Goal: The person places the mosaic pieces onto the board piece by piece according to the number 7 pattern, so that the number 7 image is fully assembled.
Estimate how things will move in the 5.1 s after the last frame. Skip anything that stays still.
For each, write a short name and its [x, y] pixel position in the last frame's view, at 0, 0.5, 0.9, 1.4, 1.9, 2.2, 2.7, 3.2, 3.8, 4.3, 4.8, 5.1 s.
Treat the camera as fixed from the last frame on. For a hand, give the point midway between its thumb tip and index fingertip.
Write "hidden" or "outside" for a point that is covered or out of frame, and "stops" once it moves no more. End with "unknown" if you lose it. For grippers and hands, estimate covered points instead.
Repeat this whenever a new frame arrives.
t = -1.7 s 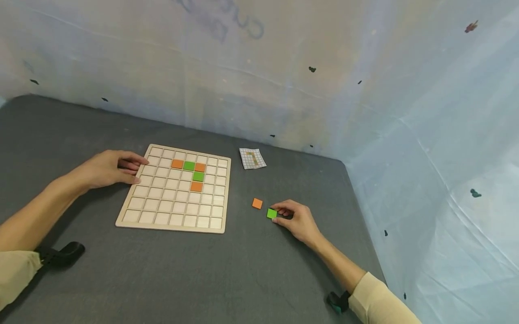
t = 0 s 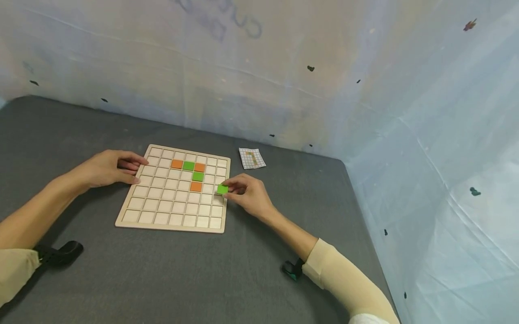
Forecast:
green square mosaic tile: [222, 190] [205, 190] [196, 195] stops
right hand: [219, 191] [202, 193] [191, 196] [189, 199] [193, 197] [200, 195] [228, 192] [245, 199] [255, 204] [252, 206] [253, 205] [250, 202]

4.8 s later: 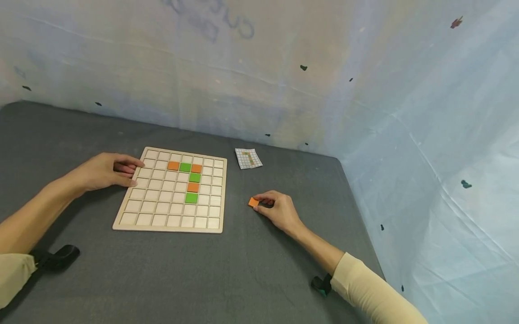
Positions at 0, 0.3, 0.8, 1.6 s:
orange square mosaic tile: [253, 202] [250, 199] [234, 200] [200, 201]
right hand: [250, 204] [247, 201] [231, 201] [198, 203]

